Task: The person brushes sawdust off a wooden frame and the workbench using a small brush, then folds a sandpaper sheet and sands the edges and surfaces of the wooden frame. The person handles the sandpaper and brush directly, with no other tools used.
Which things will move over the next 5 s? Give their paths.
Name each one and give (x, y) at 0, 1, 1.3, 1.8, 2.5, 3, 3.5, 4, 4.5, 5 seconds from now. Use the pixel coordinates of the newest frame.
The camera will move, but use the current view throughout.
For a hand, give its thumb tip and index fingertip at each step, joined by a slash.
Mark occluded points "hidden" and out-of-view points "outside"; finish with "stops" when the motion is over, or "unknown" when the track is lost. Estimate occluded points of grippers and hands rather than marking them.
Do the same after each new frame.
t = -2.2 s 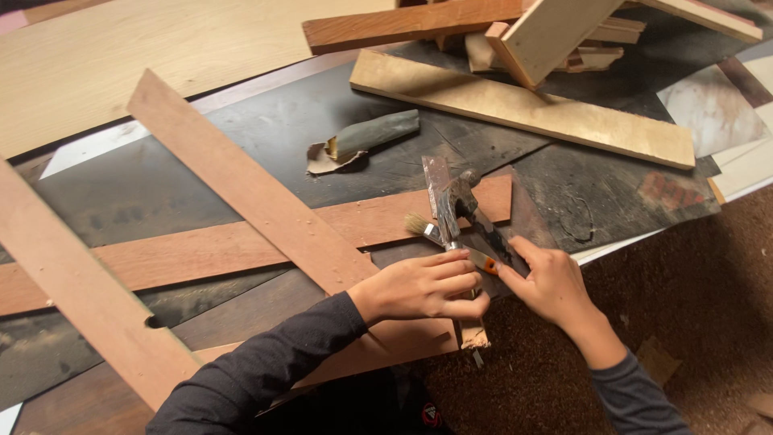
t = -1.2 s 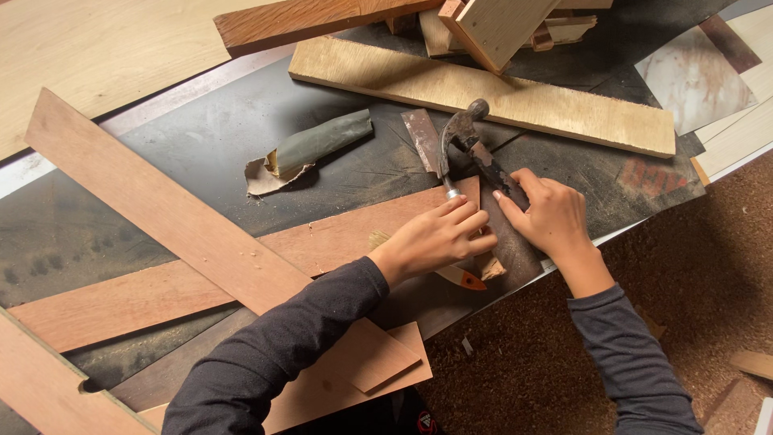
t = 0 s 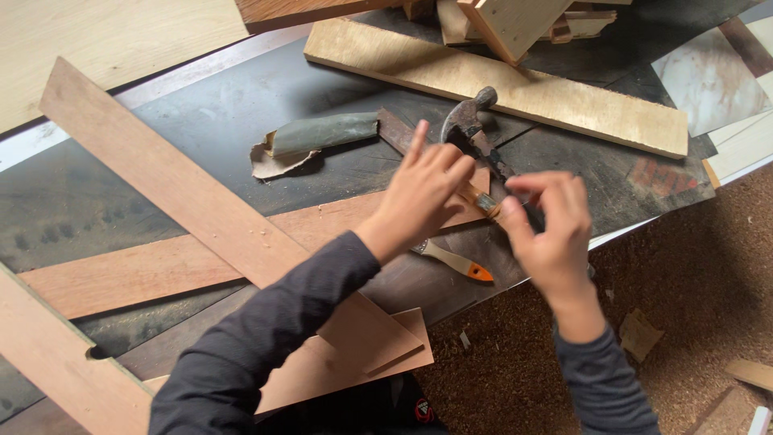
chisel with wooden handle: (463, 188) (406, 187) stops
small brush with orange-tipped handle: (440, 254) (428, 268) (354, 303) (310, 315) (253, 319) (157, 356) (154, 357) (128, 364) (144, 356) (134, 326)
left hand: (457, 208)/(465, 170) (164, 338)/(141, 315) (130, 371)/(60, 362) (136, 377)/(54, 362) (154, 405)/(120, 383) (131, 407)/(98, 390) (114, 402)/(59, 383) (138, 392)/(48, 374) (194, 409)/(111, 386) (229, 407)/(158, 372)
right hand: (508, 198)/(514, 187) (434, 283)/(441, 264) (369, 326)/(362, 303) (328, 334)/(316, 315) (274, 351)/(262, 327) (186, 382)/(165, 363) (185, 381)/(162, 362) (164, 400)/(133, 367) (180, 388)/(153, 361) (188, 371)/(146, 319)

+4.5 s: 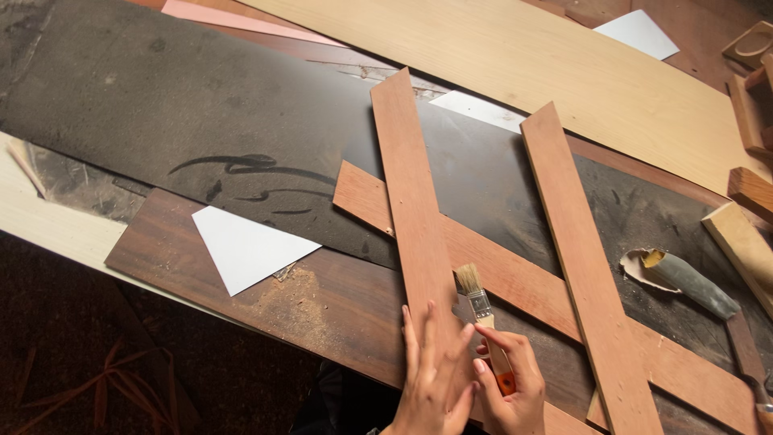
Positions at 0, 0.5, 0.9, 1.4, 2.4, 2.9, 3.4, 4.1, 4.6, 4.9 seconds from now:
small brush with orange-tipped handle: (486, 323) (519, 307) (472, 239) (382, 201) (357, 185) (389, 197) (354, 162) (358, 139) (381, 180) (368, 157)
left hand: (475, 386)/(468, 327) (496, 409)/(471, 337) (491, 375)/(462, 302) (492, 371)/(467, 300) stops
right hand: (478, 362)/(481, 329) (516, 366)/(518, 305) (474, 243)/(470, 240) (369, 197)/(382, 199) (348, 182)/(357, 185) (380, 196)/(386, 201) (348, 170)/(348, 170) (351, 147)/(348, 148) (371, 176)/(379, 185) (360, 153)/(364, 163)

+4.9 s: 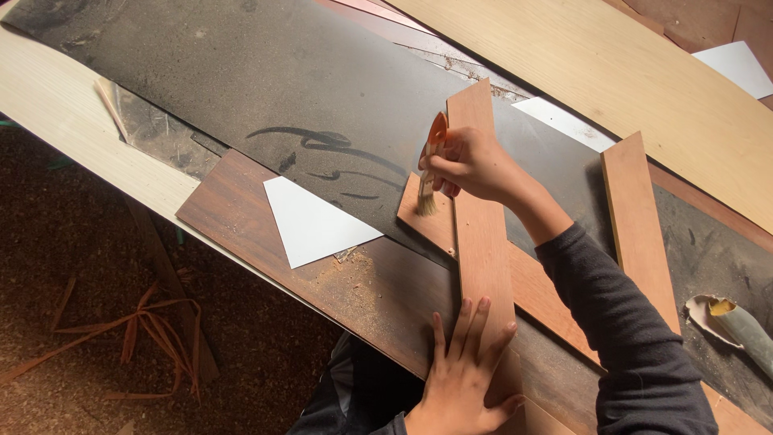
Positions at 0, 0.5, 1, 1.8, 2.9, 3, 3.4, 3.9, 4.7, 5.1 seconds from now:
small brush with orange-tipped handle: (431, 163) (486, 172) (479, 145) (469, 208) (483, 173) (476, 194) (473, 159) (459, 153) (461, 209) (463, 202)
left hand: (523, 402)/(508, 322) (522, 404)/(508, 326) (523, 406)/(510, 325) (523, 403)/(510, 328) (490, 333)/(446, 252) (487, 332)/(444, 253) (487, 332)/(448, 252) (486, 332)/(456, 251) (486, 331)/(437, 258) (485, 331)/(437, 253)
right hand: (424, 158)/(425, 168) (474, 165)/(475, 170) (472, 146)/(473, 150) (459, 204)/(460, 209) (475, 159)/(473, 172) (469, 176)/(471, 191) (463, 152)/(461, 163) (453, 146)/(450, 157) (444, 198)/(459, 212) (446, 194)/(450, 196)

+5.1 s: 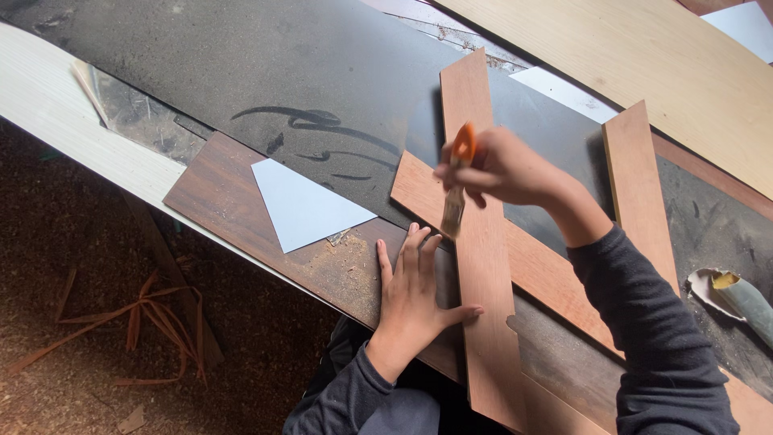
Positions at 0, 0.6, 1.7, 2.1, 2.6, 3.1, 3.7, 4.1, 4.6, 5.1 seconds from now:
small brush with orange-tipped handle: (458, 181) (451, 191) (477, 182) (465, 174) (431, 199) (439, 192) (406, 202) (381, 225) (365, 240) (346, 271)
left hand: (483, 313)/(432, 235) (482, 312)/(433, 233) (428, 230)/(422, 226) (327, 212)/(310, 191) (372, 212)/(384, 189) (376, 192)/(390, 189) (349, 202)/(343, 182) (349, 221)/(352, 193) (242, 244)/(229, 218) (234, 224)/(224, 199)
right hand: (440, 173)/(445, 176) (433, 187)/(443, 192) (460, 180)/(465, 183) (449, 173)/(455, 174) (418, 207)/(434, 202) (422, 196)/(440, 201) (397, 206)/(414, 205) (370, 229)/(386, 223) (358, 252)/(377, 235) (335, 282)/(351, 265)

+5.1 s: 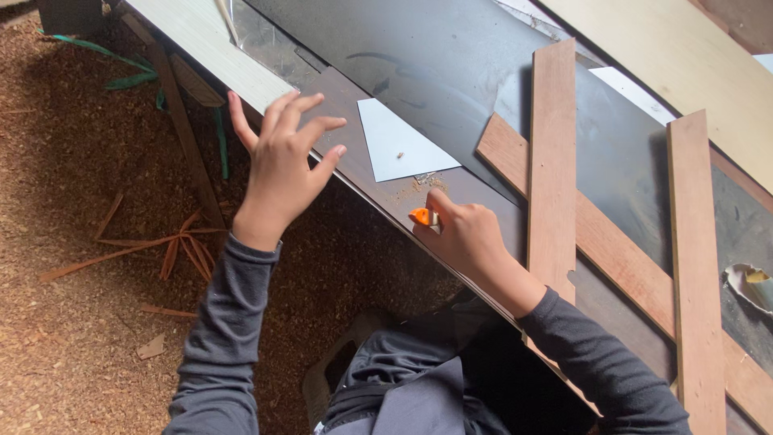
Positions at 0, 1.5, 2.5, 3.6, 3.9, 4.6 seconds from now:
small brush with orange-tipped handle: (426, 216) (457, 219) (419, 234) (460, 241) (468, 243) (446, 273)
left hand: (345, 150)/(342, 127) (360, 154)/(365, 136) (388, 177)/(396, 157) (356, 190)/(359, 158) (357, 192)/(353, 165) (355, 186)/(353, 156)
right hand: (414, 224)/(432, 212) (452, 218)/(455, 214) (413, 240)/(416, 230) (456, 245)/(458, 233) (464, 246)/(467, 237) (442, 270)/(444, 273)

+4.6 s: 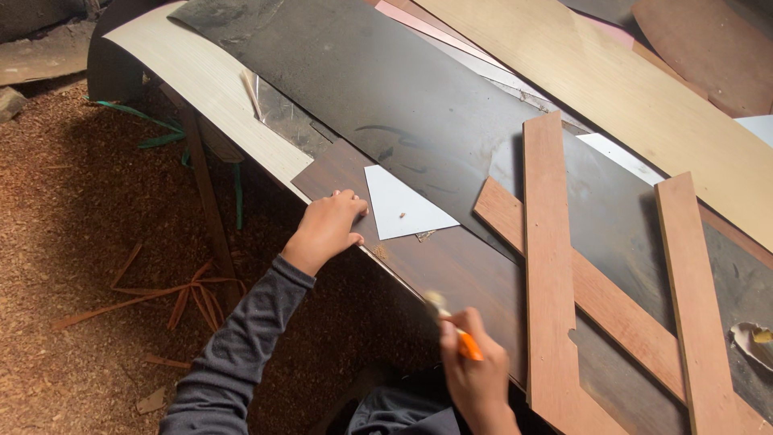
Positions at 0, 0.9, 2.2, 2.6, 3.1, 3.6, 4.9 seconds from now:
small brush with orange-tipped handle: (452, 325) (407, 275) (367, 302) (414, 295) (435, 312) (405, 338) (385, 271)
left hand: (362, 240)/(360, 212) (320, 191)/(357, 178) (328, 196)/(332, 170) (328, 204)/(310, 194) (375, 281)/(396, 252) (362, 256)/(383, 236) (327, 268)/(329, 246)
right hand: (448, 323)/(450, 325) (398, 281)/(405, 270) (359, 312)/(361, 299) (400, 304)/(410, 293) (423, 319)/(433, 309) (398, 350)/(402, 336) (384, 266)/(378, 261)

